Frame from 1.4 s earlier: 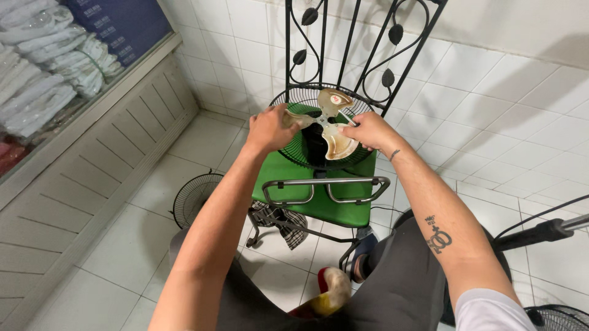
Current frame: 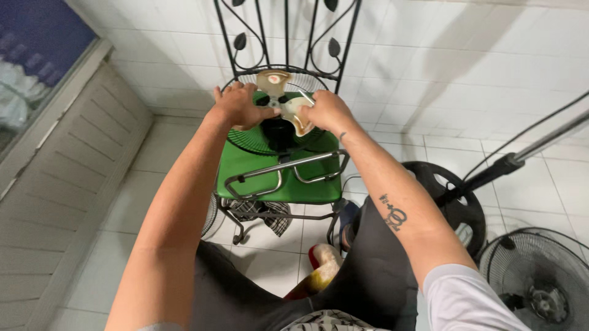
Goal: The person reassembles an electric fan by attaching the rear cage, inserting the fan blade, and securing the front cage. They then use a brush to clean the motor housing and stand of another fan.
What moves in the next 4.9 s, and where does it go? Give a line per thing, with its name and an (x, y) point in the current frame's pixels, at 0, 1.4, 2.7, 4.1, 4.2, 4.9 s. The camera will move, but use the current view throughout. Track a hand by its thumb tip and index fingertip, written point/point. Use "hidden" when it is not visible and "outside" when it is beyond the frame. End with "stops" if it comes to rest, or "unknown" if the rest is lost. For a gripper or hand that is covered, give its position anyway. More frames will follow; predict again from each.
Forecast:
three-wing metal fan blade: (274, 105) (291, 97) (291, 97) (266, 94) (266, 95) (264, 89)
black-handled screwdriver: (307, 97) (508, 183) (434, 95) (318, 108) (318, 108) (273, 103)
left hand: (282, 115)/(255, 88) (498, 153)/(494, 129) (448, 101)/(440, 79) (256, 107)/(231, 112) (257, 107)/(234, 111) (261, 112)/(247, 89)
right hand: (302, 108)/(313, 109) (502, 184)/(503, 181) (429, 101)/(425, 108) (289, 94)/(297, 103) (290, 94)/(297, 102) (285, 113)/(280, 86)

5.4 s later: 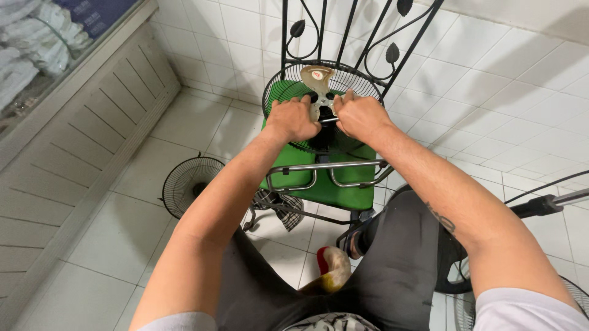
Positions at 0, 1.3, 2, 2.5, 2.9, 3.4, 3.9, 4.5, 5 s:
black-handled screwdriver: (329, 120) (354, 94) (379, 118) (380, 120) (359, 102) (358, 88) stops
left hand: (316, 127)/(306, 102) (312, 119)/(294, 115) (311, 120)/(292, 126) (310, 120)/(291, 122) (316, 126)/(297, 107) (338, 53)/(324, 66) (346, 55)/(329, 73) (345, 52)/(333, 75) (346, 65)/(322, 82)
right hand: (340, 124)/(340, 97) (335, 102)/(362, 115) (349, 100)/(358, 111) (351, 101)/(361, 112) (355, 124)/(361, 96) (352, 101)/(359, 101) stops

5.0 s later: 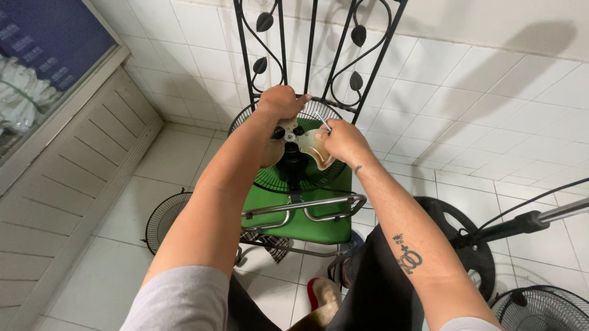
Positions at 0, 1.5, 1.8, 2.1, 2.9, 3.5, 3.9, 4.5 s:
three-wing metal fan blade: (291, 137) (279, 146) (288, 144) (284, 146) (285, 149) (285, 148) (288, 143) (293, 150)
black-handled screwdriver: (325, 124) (333, 123) (319, 143) (317, 137) (316, 122) (311, 124) (305, 131) (308, 127)
left hand: (310, 99)/(288, 116) (204, 161)/(202, 155) (243, 175)/(229, 149) (249, 178)/(236, 153) (232, 170)/(221, 149) (234, 169)/(223, 149) (240, 170)/(229, 149) (248, 174)/(234, 151)
right hand: (318, 135)/(324, 133) (317, 129)/(323, 119) (310, 162)/(313, 136) (304, 147)/(310, 123) (302, 128)/(313, 117) (299, 143)/(307, 119) (299, 149)/(302, 128) (297, 140)/(306, 117)

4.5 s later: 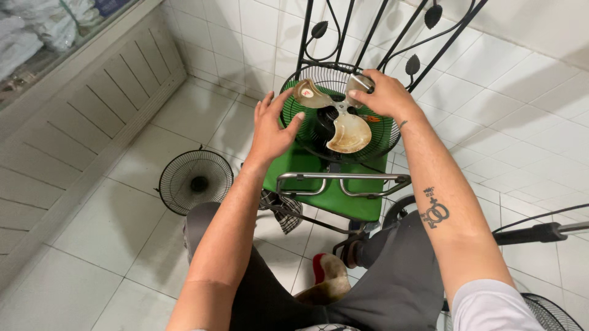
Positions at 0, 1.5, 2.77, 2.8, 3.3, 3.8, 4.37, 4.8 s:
black Sekai front fan cage: (196, 182) (196, 182) (196, 182) (196, 182) (196, 182) (202, 157) (138, 146) (76, 70)
black-handled screwdriver: (364, 85) (344, 92) (203, 136) (201, 140) (236, 183) (237, 192) (202, 146) (221, 126)
left hand: (302, 118)/(292, 91) (298, 111)/(287, 87) (168, 131)/(160, 120) (164, 135)/(156, 125) (187, 191)/(183, 185) (202, 204)/(203, 190) (152, 156)/(147, 158) (12, 97)/(37, 106)
right hand: (352, 96)/(364, 74) (341, 105)/(338, 97) (205, 143)/(212, 144) (203, 147)/(210, 148) (233, 188)/(233, 188) (236, 197)/(234, 188) (192, 147)/(197, 136) (201, 122)/(206, 99)

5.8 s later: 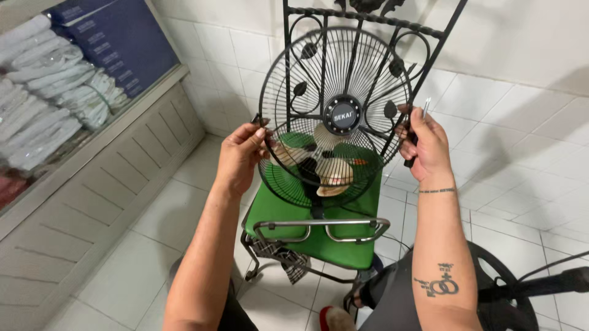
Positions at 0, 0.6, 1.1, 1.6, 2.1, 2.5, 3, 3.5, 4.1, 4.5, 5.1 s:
fan body with black rear cage and chrome stand: (317, 184) (317, 184) (317, 184) (317, 184) (317, 184) (317, 184) (317, 184) (317, 184) (317, 184) (323, 165) (323, 165)
black Sekai front fan cage: (338, 109) (331, 135) (330, 142) (330, 146) (330, 144) (332, 145) (331, 144) (329, 145) stops
black-handled screwdriver: (416, 136) (410, 146) (408, 155) (409, 164) (411, 163) (413, 164) (410, 166) (409, 168) (399, 150) (399, 142) (397, 141)
left hand: (263, 128)/(266, 127) (263, 132)/(266, 131) (266, 139)/(267, 138) (269, 138)/(271, 137) (268, 137)/(270, 136) (269, 137)/(271, 136) (267, 139)/(269, 138) (265, 140)/(269, 137) (265, 142)/(265, 138) (264, 145)/(267, 142) (266, 133)/(274, 140)
right hand: (419, 109)/(403, 112) (401, 133)/(391, 126) (397, 143)/(387, 137) (396, 151)/(389, 144) (397, 150)/(388, 144) (398, 153)/(390, 145) (394, 158)/(387, 151) (390, 161)/(385, 153) (388, 138)/(394, 130) (389, 140)/(390, 132) (388, 141)/(387, 132)

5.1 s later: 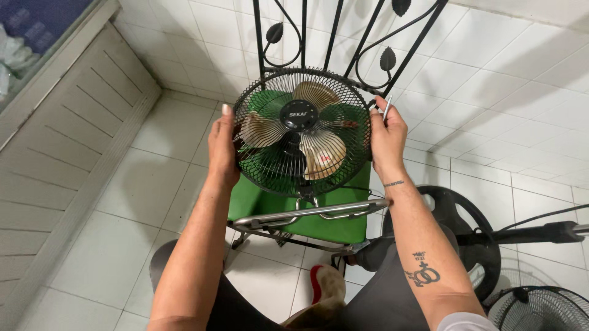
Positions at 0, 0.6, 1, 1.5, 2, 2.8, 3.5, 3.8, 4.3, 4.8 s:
three-wing metal fan blade: (298, 127) (298, 127) (298, 127) (298, 127) (298, 127) (302, 83) (297, 111) (298, 109) (297, 106) (320, 58)
fan body with black rear cage and chrome stand: (296, 154) (296, 153) (297, 152) (303, 157) (301, 156) (298, 61) (296, 84) (299, 84) (299, 78) (323, 27)
black Sekai front fan cage: (300, 128) (299, 127) (301, 127) (300, 121) (299, 118) (304, 91) (297, 118) (299, 117) (296, 114) (321, 65)
black-handled screwdriver: (386, 111) (379, 112) (377, 108) (377, 102) (374, 100) (395, 123) (386, 117) (383, 121) (388, 128) (405, 84)
left hand: (225, 112)/(238, 116) (251, 118)/(236, 100) (267, 119)/(229, 82) (318, 197)/(323, 132) (318, 186)/(316, 129) (261, 80)/(209, 36) (258, 115)/(214, 80) (260, 113)/(221, 78) (253, 99)/(216, 62) (283, 52)/(248, 18)
right hand: (374, 111)/(374, 99) (372, 109)/(361, 102) (370, 103)/(360, 97) (370, 102)/(359, 92) (369, 98)/(356, 92) (384, 106)/(381, 62) (363, 133)/(369, 84) (360, 135)/(368, 83) (361, 139)/(375, 87) (380, 83)/(403, 36)

